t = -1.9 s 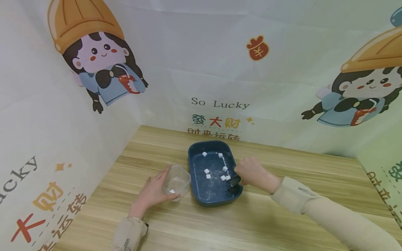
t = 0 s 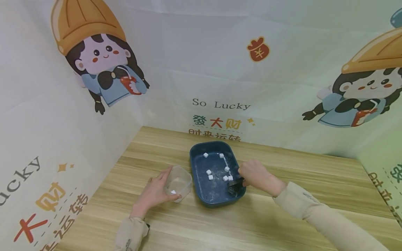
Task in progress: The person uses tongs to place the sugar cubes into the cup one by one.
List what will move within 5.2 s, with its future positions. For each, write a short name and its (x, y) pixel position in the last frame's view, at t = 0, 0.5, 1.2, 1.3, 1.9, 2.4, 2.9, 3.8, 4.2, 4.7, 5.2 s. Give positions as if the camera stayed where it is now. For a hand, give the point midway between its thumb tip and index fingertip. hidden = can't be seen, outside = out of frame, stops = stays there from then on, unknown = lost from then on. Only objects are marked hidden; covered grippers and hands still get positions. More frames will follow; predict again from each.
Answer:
metal tongs: (237, 183) (240, 177) (244, 171) (244, 169) (247, 165) (250, 159) (251, 154) (242, 147) (235, 145) (223, 145) (214, 148)
white sugar cube: hidden hidden hidden hidden (227, 160) (229, 153) (228, 149) (219, 144) (211, 144) (200, 146) (193, 151)
right hand: (239, 178) (241, 177) (242, 170) (243, 168) (246, 165) (249, 160) (250, 156) (245, 151) (238, 148) (228, 147) (219, 149)

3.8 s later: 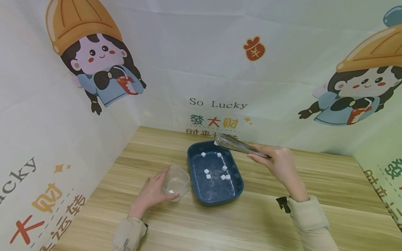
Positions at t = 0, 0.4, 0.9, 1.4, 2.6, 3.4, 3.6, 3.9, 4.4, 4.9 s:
metal tongs: (239, 146) (232, 144) (220, 144) (211, 147) (192, 165) (189, 171) (189, 171) (189, 170) (190, 169) (192, 169)
white sugar cube: (216, 143) (208, 143) (197, 145) (190, 151) (177, 170) hidden hidden hidden hidden hidden
right hand: (242, 149) (235, 147) (225, 146) (216, 148) (198, 162) (195, 167) stops

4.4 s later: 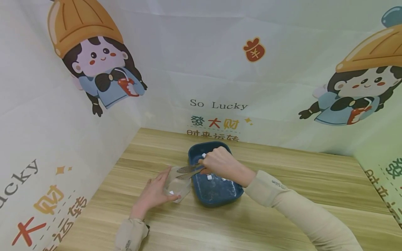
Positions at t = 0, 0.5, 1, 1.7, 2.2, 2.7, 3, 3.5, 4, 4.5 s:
metal tongs: (192, 170) (193, 170) (198, 172) (205, 173) (214, 173) (219, 171) (223, 171) (224, 168) (226, 166) (228, 168)
right hand: (197, 167) (199, 167) (204, 169) (210, 170) (216, 170) (221, 168) (223, 167) (226, 165) (230, 167) (231, 168)

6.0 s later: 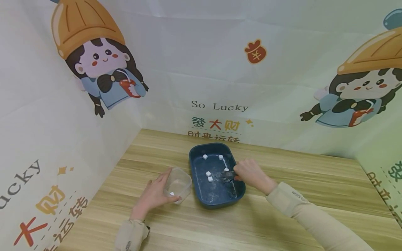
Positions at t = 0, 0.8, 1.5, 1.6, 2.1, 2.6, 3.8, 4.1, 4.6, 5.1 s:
metal tongs: (227, 175) (228, 176) (234, 173) (235, 172) (241, 169) (245, 167) (240, 150) (230, 149) (213, 153) (201, 162)
white sugar cube: hidden hidden hidden hidden (226, 170) (227, 164) (217, 145) (208, 145) (193, 153) (185, 164)
right hand: (231, 174) (232, 174) (237, 172) (238, 173) (244, 172) (244, 167) (242, 155) (235, 152) (219, 154) (208, 160)

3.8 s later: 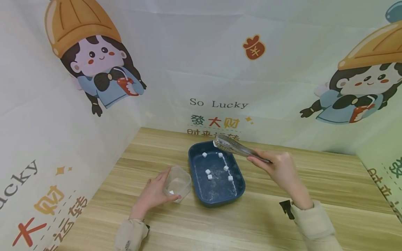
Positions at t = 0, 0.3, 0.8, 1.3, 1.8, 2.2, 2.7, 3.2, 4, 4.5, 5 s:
metal tongs: (239, 148) (229, 147) (212, 151) (200, 160) (194, 171) (192, 175) (190, 174) (194, 173) (200, 174) (204, 174) (216, 170)
white sugar cube: (215, 144) (205, 144) (190, 152) (183, 163) (182, 175) (180, 178) (172, 186) stops
right hand: (241, 153) (234, 150) (218, 152) (207, 159) (202, 169) (199, 171) (196, 171) (201, 170) (206, 171) (210, 170) (219, 168)

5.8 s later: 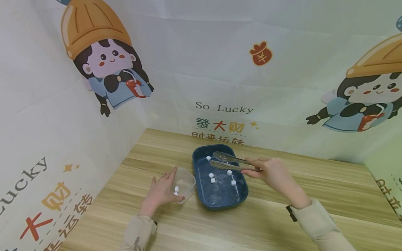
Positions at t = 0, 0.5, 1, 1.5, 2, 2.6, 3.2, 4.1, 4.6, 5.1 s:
metal tongs: (234, 162) (240, 156) (244, 149) (244, 152) (239, 156) (236, 162) (234, 170) stops
right hand: (235, 163) (239, 158) (245, 151) (244, 155) (240, 161) (238, 163) (231, 170) (233, 170) stops

